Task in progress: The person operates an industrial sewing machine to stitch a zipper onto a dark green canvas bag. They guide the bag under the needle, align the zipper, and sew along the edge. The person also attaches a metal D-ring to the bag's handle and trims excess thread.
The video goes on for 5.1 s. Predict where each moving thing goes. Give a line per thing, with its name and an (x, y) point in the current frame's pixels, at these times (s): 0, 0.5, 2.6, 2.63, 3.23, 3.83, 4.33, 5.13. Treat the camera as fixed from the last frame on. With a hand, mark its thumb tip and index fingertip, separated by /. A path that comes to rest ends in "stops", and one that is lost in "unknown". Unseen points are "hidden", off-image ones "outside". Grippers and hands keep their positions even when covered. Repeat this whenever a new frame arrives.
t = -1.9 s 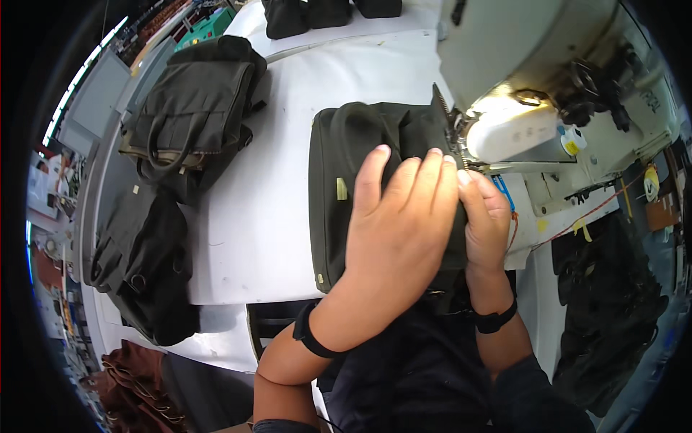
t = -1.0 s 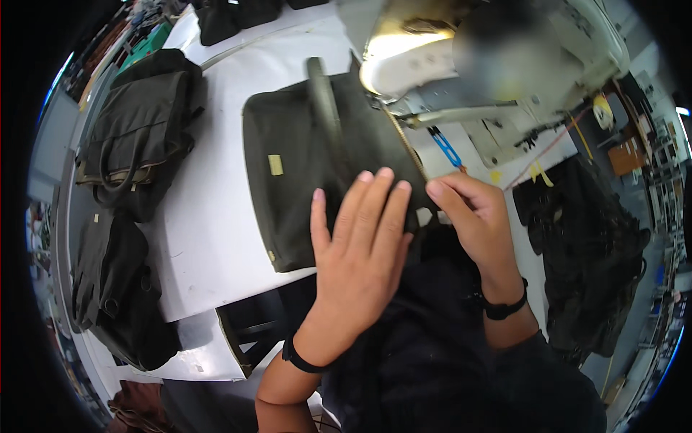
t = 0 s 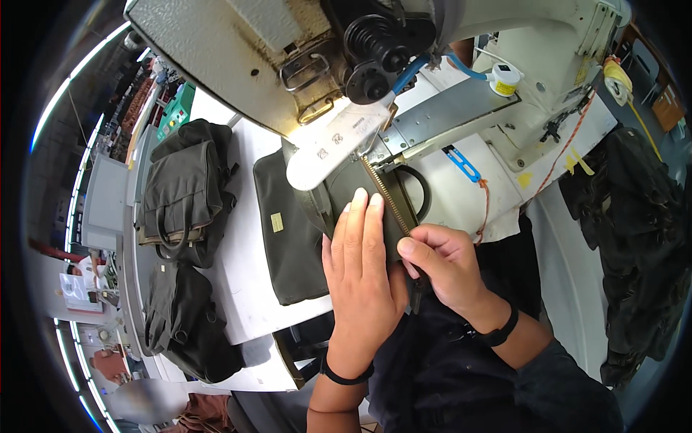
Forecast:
dark green canvas bag with zipper: (324, 216) (319, 211) (298, 187) (297, 185) (291, 179) (290, 181) (292, 196) (303, 212)
left hand: (389, 257)/(379, 199) (380, 244)/(369, 190) (343, 194)/(350, 177) (342, 194)/(349, 178) (341, 187)/(346, 173) (340, 177)/(343, 165) (343, 166)/(347, 158) (275, 264)/(279, 244)
right hand: (401, 246)/(397, 257) (394, 234)/(390, 248) (375, 176)/(361, 188) (375, 177)/(360, 188) (368, 169)/(356, 188) (374, 175)/(374, 193) (372, 162)/(373, 187) (393, 178)/(381, 163)

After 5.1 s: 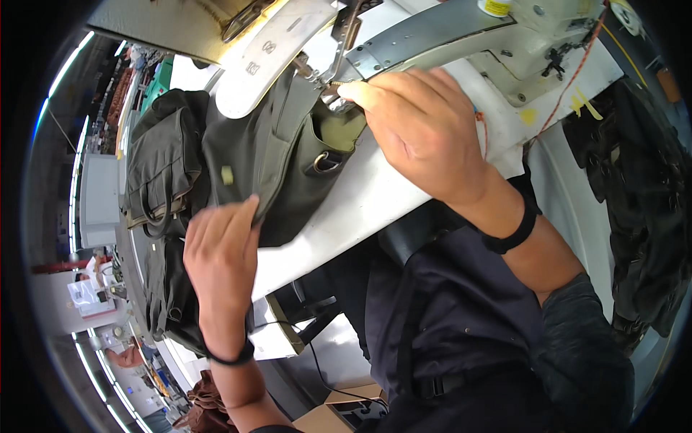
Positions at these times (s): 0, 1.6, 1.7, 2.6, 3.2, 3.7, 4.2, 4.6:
dark green canvas bag with zipper: (270, 160) (354, 219) (353, 219) (352, 209) (373, 193) (377, 193) stops
left hand: (251, 223)/(251, 200) (316, 137)/(309, 135) (320, 137)/(314, 135) (334, 123)/(323, 89) (339, 117)/(332, 82) (339, 114)/(331, 74) (329, 113)/(331, 77) (330, 109)/(342, 44)
right hand: (370, 110)/(351, 92) (364, 153)/(342, 143) (363, 155)/(343, 144) (362, 122)/(367, 116) (374, 95)/(346, 67) (364, 86)/(347, 66) (364, 78)/(374, 73) (357, 75)/(370, 73)

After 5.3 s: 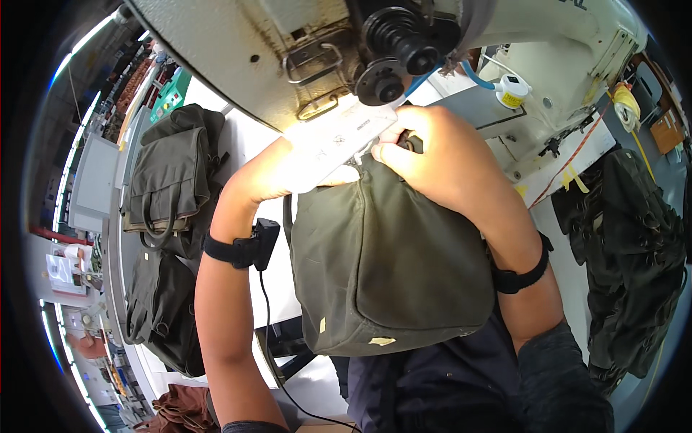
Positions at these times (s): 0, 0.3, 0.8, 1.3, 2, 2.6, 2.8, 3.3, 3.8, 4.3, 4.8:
dark green canvas bag with zipper: (381, 258) (380, 258) (375, 258) (304, 218) (309, 214) (307, 213) (300, 203) (305, 213) (303, 209) (304, 206) (293, 200)
left hand: (350, 185)/(375, 123) (349, 175)/(370, 114) (313, 164)/(317, 130) (307, 262)/(313, 176) (331, 263)/(309, 183) (374, 252)/(346, 178) (367, 243)/(340, 174) (372, 238)/(346, 176) (376, 237)/(345, 176) (381, 226)/(346, 174) (357, 195)/(339, 179)
right hand: (382, 147)/(392, 151) (382, 146)/(392, 148) (380, 150)/(393, 150) (377, 187)/(360, 189) (346, 236)/(341, 224) (367, 167)/(371, 206) (364, 154)/(366, 188) (373, 189)/(365, 208) (378, 195)/(366, 199) (382, 189)/(365, 183) (383, 181)/(369, 177)

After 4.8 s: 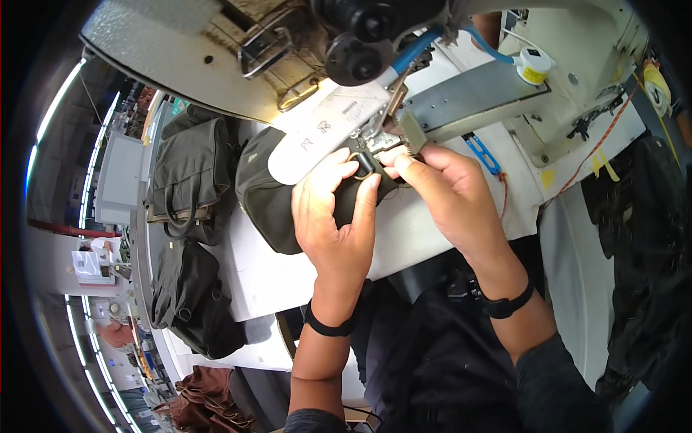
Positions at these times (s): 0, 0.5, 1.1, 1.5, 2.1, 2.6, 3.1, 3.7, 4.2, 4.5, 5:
dark green canvas bag with zipper: (305, 186) (316, 189) (309, 185) (303, 183) (318, 175) (315, 174) (308, 160) (304, 153) (308, 156) (308, 153) (306, 147)
left hand: (372, 179)/(351, 163) (361, 176)/(350, 173) (356, 167)/(345, 161) (349, 158)/(338, 147) (373, 211)/(371, 184) (360, 206)/(368, 174) (354, 202)/(363, 157) (339, 197)/(360, 165) (354, 203)/(366, 159) (355, 203)/(367, 159) (361, 201)/(367, 162)
right hand: (398, 164)/(384, 161) (383, 196)/(386, 193) (384, 185)/(384, 188) (377, 176)/(375, 176) (389, 185)/(381, 178) (391, 168)/(386, 188) (392, 145)/(395, 168) (402, 117)/(403, 141) (399, 164)/(389, 138) stops

